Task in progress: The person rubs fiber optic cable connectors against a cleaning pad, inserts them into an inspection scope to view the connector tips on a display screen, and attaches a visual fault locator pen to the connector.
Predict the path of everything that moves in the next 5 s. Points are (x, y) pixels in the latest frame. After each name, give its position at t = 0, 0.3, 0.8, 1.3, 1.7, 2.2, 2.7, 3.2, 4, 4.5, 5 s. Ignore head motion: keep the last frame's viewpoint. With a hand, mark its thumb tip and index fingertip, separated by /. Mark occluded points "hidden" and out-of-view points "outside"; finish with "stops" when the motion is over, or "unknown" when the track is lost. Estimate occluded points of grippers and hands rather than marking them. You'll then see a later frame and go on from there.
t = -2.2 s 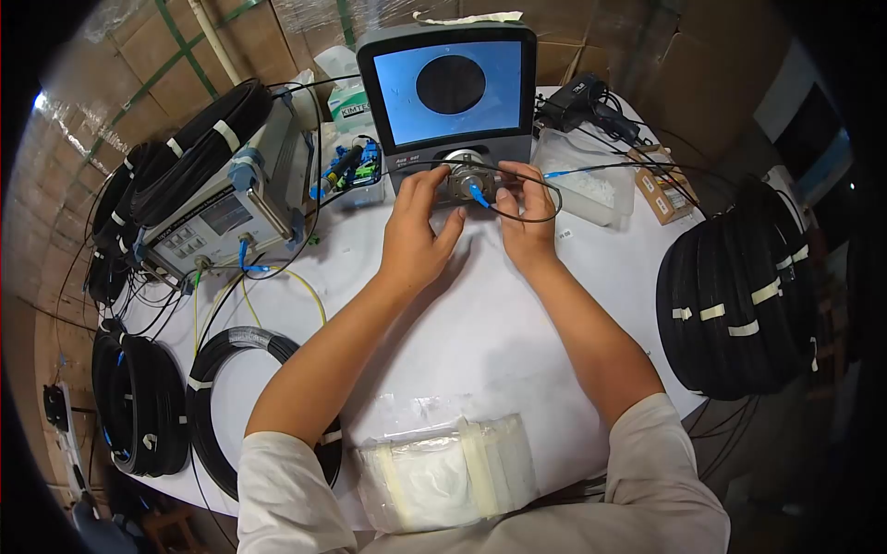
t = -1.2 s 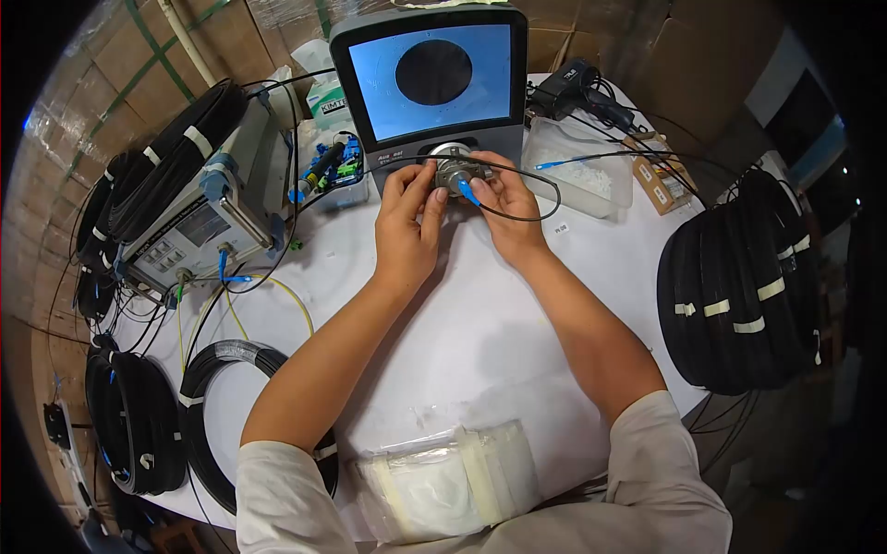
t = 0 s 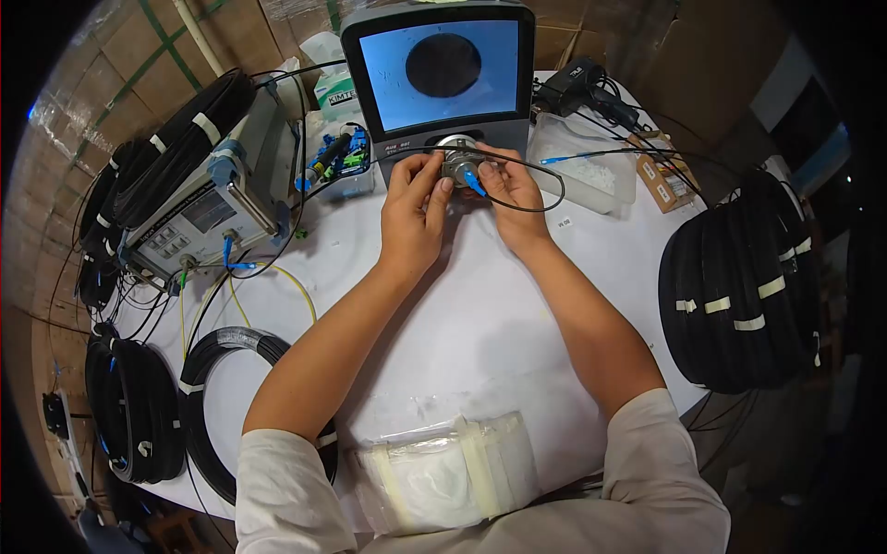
black fiber cable with blue connector: (471, 180) (473, 181) (464, 203) (519, 368) (514, 341) (508, 350) (507, 352) (526, 339) (544, 343) (571, 322) (532, 395)
black visual fault locator pen: (328, 155) (328, 155) (328, 155) (328, 155) (328, 155) (328, 161) (327, 167) (383, 304) (506, 374) stops
left hand: (447, 182)/(442, 154) (446, 183)/(442, 153) (447, 185)/(439, 153) (461, 286)/(455, 245) (382, 216)/(375, 180) (322, 184)/(317, 172) (330, 210)/(324, 189) (354, 329)/(339, 299) (504, 313)/(506, 301) (488, 235)/(502, 257) (484, 243)/(474, 263)
right hand: (479, 164)/(473, 146) (480, 166)/(474, 147) (462, 212)/(470, 191) (520, 359)/(509, 344) (515, 332)/(509, 331) (511, 341)/(505, 340) (512, 340)/(505, 338) (534, 324)/(521, 298) (553, 320)/(523, 304) (568, 320)/(554, 313) (514, 328)/(503, 336)

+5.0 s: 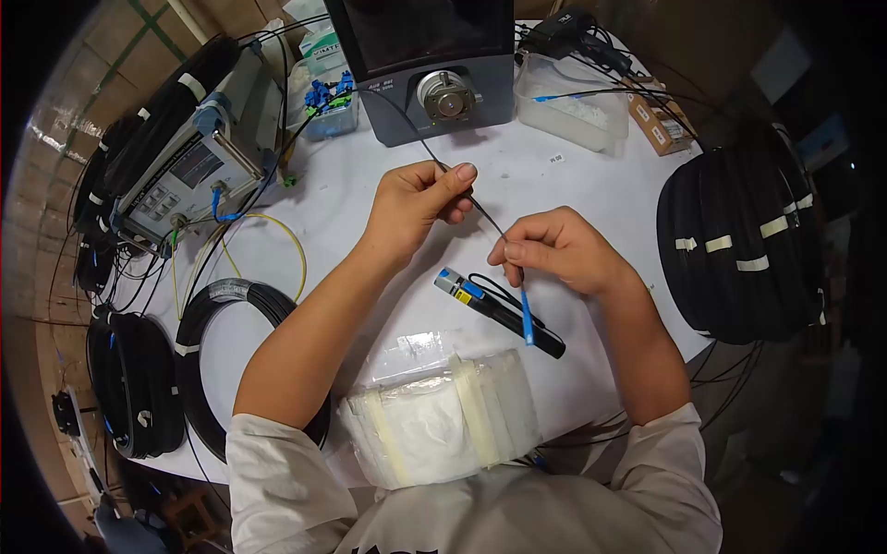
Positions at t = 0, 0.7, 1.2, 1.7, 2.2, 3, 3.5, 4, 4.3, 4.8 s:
black fiber cable with blue connector: (527, 324) (536, 248) (536, 282) (537, 247) (495, 276) (497, 230) (550, 269) (511, 307) (511, 294) (512, 281)
left hand: (469, 167)/(461, 190) (473, 166)/(456, 198) (448, 144)/(432, 181) (440, 140)/(432, 171) (450, 147)/(441, 178) (487, 180)/(476, 211) (470, 159)/(460, 190) (463, 148)/(454, 185) (466, 147)/(457, 185) (471, 153)/(456, 185)
right hand: (505, 252)/(493, 263) (525, 261)/(526, 239) (557, 244)/(565, 233) (531, 256)/(540, 241) (506, 279)/(502, 262) (504, 223)/(488, 217) (555, 274)/(546, 254) (519, 309)/(514, 296) (515, 310)/(521, 287) (504, 297)/(501, 281)

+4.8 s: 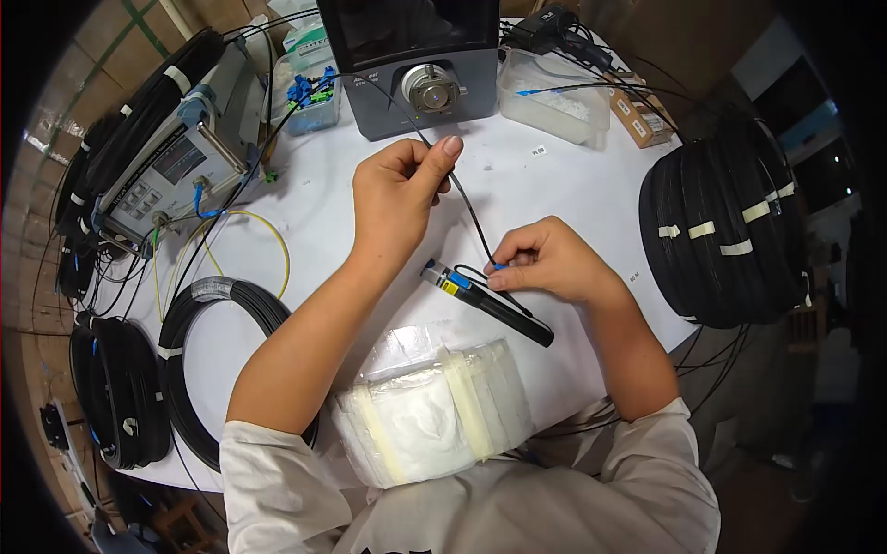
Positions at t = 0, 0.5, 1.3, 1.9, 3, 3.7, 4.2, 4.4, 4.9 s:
black fiber cable with blue connector: (500, 269) (501, 307) (511, 201) (545, 212) (504, 236) (459, 211) (459, 225) (469, 249) (483, 233)
black visual fault locator pen: (489, 303) (489, 303) (489, 303) (489, 303) (489, 303) (469, 294) (550, 261) (559, 270) (605, 224)
left hand: (458, 142)/(443, 175) (465, 148)/(447, 180) (488, 180)/(475, 216) (461, 147)/(460, 184) (499, 214)/(490, 206) (465, 198)/(462, 204) (475, 204)/(472, 218) (482, 230)/(473, 239) (486, 205)/(479, 227)
right hand: (492, 286)/(488, 270) (496, 302)/(480, 297) (497, 206)/(497, 196) (520, 224)/(519, 214) (509, 206)/(501, 229) (443, 302)/(443, 253) (562, 205)/(520, 209) (570, 211)/(537, 226) (644, 163)/(605, 157)

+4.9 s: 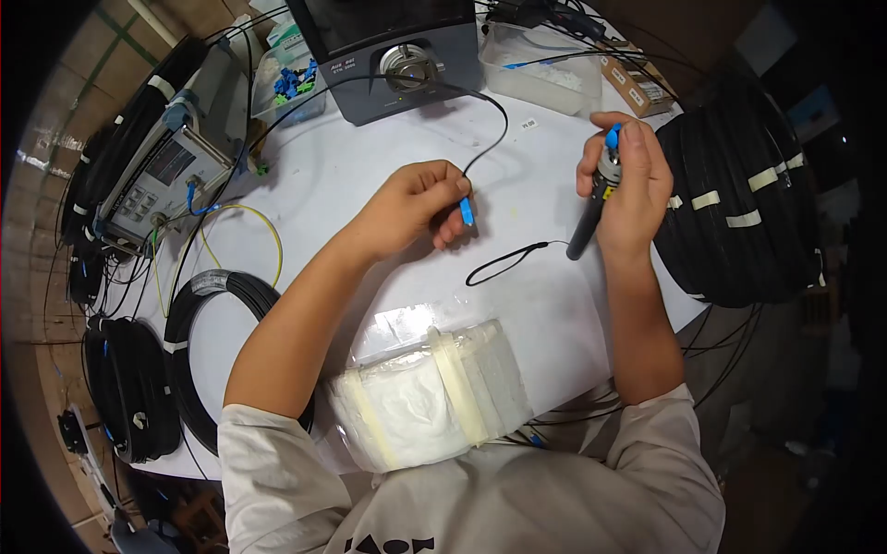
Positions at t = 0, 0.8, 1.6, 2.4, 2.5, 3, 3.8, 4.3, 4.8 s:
black fiber cable with blue connector: (466, 209) (443, 187) (438, 156) (444, 160) (443, 159) (446, 157) (450, 156) (445, 161) (452, 141)
black visual fault locator pen: (599, 195) (543, 204) (520, 210) (502, 215) (502, 215) (495, 214) (494, 226) (494, 227) (505, 227)
left hand: (467, 180)/(462, 203) (438, 154)/(443, 176) (422, 131)/(432, 147) (426, 133)/(438, 146) (426, 133)/(438, 146) (430, 133)/(443, 145) (436, 138)/(446, 149) (432, 145)/(443, 153) (224, 299)/(250, 272)
right hand: (629, 125)/(587, 121) (517, 185)/(513, 143) (499, 213)/(491, 181) (495, 215)/(477, 178) (495, 214)/(477, 177) (490, 211)/(475, 173) (498, 201)/(472, 171) (494, 200)/(471, 175) (499, 193)/(479, 171)

